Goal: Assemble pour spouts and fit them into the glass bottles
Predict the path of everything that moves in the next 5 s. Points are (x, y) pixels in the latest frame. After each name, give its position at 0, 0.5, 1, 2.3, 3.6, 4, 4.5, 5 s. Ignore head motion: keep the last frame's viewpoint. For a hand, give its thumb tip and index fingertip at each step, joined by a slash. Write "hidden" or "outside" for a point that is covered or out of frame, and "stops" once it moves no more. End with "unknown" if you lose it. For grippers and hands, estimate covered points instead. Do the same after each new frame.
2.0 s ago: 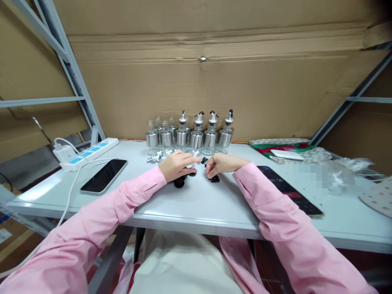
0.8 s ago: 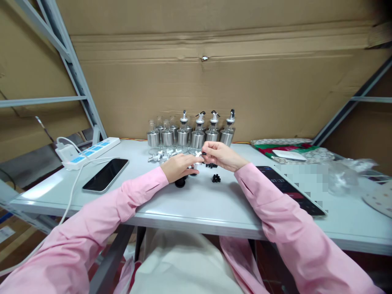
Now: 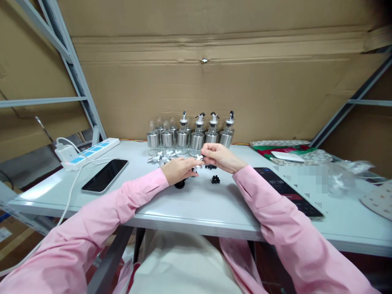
white and silver spout body: (198, 159) (196, 158) (197, 161) (203, 145) (198, 148) (200, 150) (200, 152) (197, 156)
round black stopper: hidden hidden hidden (188, 172) (190, 149) (193, 151) (196, 153) (194, 160)
left hand: (198, 173)/(201, 167) (197, 171)/(199, 163) (197, 174)/(201, 166) (190, 174)/(195, 168) (188, 145)/(181, 151) (192, 150)/(186, 154) (193, 158)/(190, 145) (189, 167)/(194, 155)
right hand: (200, 149)/(205, 155) (201, 152)/(194, 151) (203, 156)/(194, 156) (210, 136)/(212, 142) (201, 149)/(203, 147) (202, 147)/(202, 146) (201, 149)/(201, 148) (197, 155)/(196, 154)

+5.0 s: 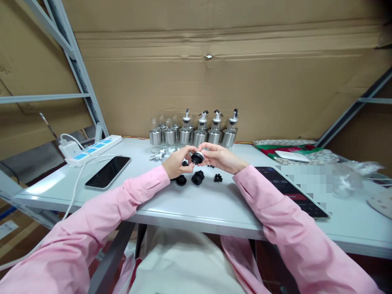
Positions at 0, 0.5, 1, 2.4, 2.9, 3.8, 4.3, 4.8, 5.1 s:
white and silver spout body: (200, 154) (199, 156) (190, 146) (193, 149) (193, 149) (193, 149) hidden hidden hidden
round black stopper: (197, 158) (196, 160) (189, 151) (192, 154) (192, 153) (193, 153) (192, 149) (191, 152) (191, 153)
round black stopper: (198, 178) (198, 178) (197, 178) hidden hidden hidden (192, 170) stops
left hand: (192, 165)/(197, 153) (191, 166)/(196, 156) (186, 158)/(187, 147) (187, 158)/(191, 150) (187, 159)/(191, 149) (189, 159)/(191, 149) (192, 154)/(190, 147) (191, 157)/(187, 158) (191, 159)/(185, 161)
right hand: (201, 153)/(200, 152) (200, 155)/(199, 154) (200, 179)/(196, 170) (192, 170)/(190, 164) (190, 170)/(189, 166) (196, 169)/(192, 165) (195, 154)/(192, 149) (195, 156)/(194, 150) (195, 158)/(192, 153)

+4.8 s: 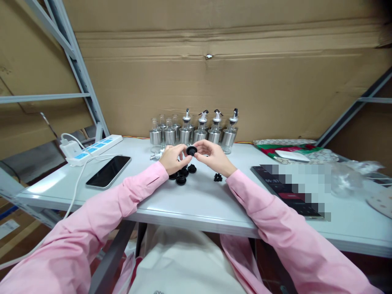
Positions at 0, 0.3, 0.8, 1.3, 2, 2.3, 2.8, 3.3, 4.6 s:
white and silver spout body: hidden hidden hidden hidden (192, 144) (191, 146) (191, 148) (190, 149) (192, 157)
black spout lever: hidden hidden hidden hidden hidden hidden hidden (209, 160) (199, 154)
left hand: (191, 157)/(187, 157) (191, 159)/(185, 160) (189, 160)/(184, 161) (189, 160)/(183, 160) (191, 153)/(190, 145) (189, 155)/(191, 146) (187, 159)/(195, 155) (188, 160)/(192, 156) (195, 162)/(195, 155)
right hand: (195, 156)/(194, 150) (195, 158)/(193, 152) (195, 160)/(193, 154) (196, 160)/(196, 155) (194, 154)/(198, 149) (194, 155)/(194, 151) (212, 154)/(210, 156) (209, 163)/(208, 164) (199, 152)/(198, 150)

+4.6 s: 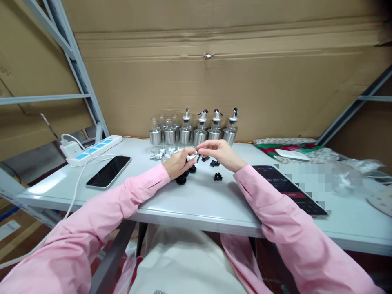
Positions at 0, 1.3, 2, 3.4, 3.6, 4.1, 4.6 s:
right hand: (198, 152)/(197, 150) (198, 157)/(196, 151) stops

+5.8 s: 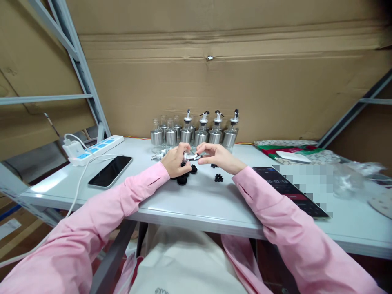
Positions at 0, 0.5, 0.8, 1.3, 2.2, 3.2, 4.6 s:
white and silver spout body: (192, 157) (204, 140) (217, 139) (225, 148) (224, 146) (208, 134) hidden
round black stopper: hidden (200, 140) (213, 144) (223, 156) (220, 151) (205, 139) hidden
black spout lever: (198, 157) (210, 141) (223, 137) (225, 142) hidden hidden hidden
glass bottle with steel sleeve: (171, 137) (171, 137) (172, 134) (176, 129) (207, 173) (201, 172) (207, 180)
left hand: (187, 164)/(191, 152) (176, 135)/(175, 122) (172, 123)/(171, 117) (180, 110)/(176, 109) (221, 150)/(213, 148) (211, 164)/(201, 137) (223, 183)/(215, 152)
right hand: (197, 163)/(199, 157) (211, 139)/(212, 143) (219, 129)/(218, 137) (216, 137)/(219, 140) (221, 138)/(221, 131) (210, 118)/(208, 103) (206, 133)/(203, 130)

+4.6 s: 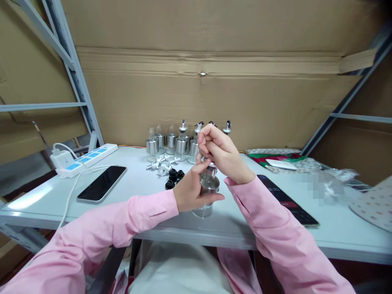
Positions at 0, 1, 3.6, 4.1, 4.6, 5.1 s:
white and silver spout body: hidden (167, 115) (168, 126) stops
round black stopper: hidden (167, 122) (168, 131) stops
black spout lever: hidden (166, 108) (167, 121) stops
glass bottle with steel sleeve: (206, 192) (167, 139) (169, 145) stops
left hand: (220, 194)/(212, 163) (175, 130)/(177, 125) unknown
right hand: (203, 145)/(200, 142) (230, 137)/(228, 135) (205, 154)/(203, 156) stops

